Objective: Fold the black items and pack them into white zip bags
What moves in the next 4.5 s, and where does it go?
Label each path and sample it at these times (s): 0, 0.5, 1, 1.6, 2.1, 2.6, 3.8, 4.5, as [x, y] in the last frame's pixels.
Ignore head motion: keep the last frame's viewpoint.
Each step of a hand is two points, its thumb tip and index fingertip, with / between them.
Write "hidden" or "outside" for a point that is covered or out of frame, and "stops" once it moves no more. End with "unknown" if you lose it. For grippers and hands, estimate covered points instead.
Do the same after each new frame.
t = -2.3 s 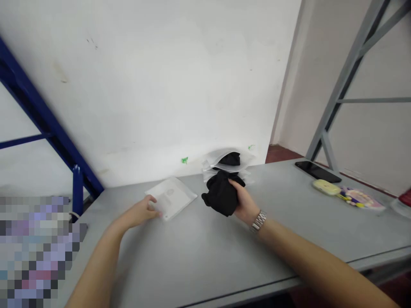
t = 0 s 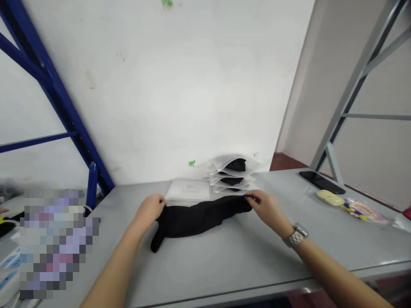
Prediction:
black garment: [198, 217] [252, 227] [259, 252] [226, 253] [227, 246] stops
white zip bag: [232, 163] [232, 163] [232, 163] [232, 163] [232, 163] [232, 162] [188, 189] [176, 189]
black garment: [236, 165] [236, 165] [236, 165] [236, 165] [236, 165] [233, 166] [256, 161] [207, 201]
left hand: [173, 202]/[168, 206] [211, 238]/[203, 222] [160, 209]/[159, 213] [190, 243]/[187, 218] [199, 249]/[188, 222] [198, 197]/[192, 193] [169, 188]/[166, 187] [200, 193]/[197, 188]
right hand: [251, 197]/[247, 197] [274, 190]/[271, 190] [291, 185]/[298, 193] [228, 253]/[216, 227] [232, 176]/[231, 178] [236, 167]/[234, 164] [258, 165]/[262, 158] [225, 184]/[220, 188]

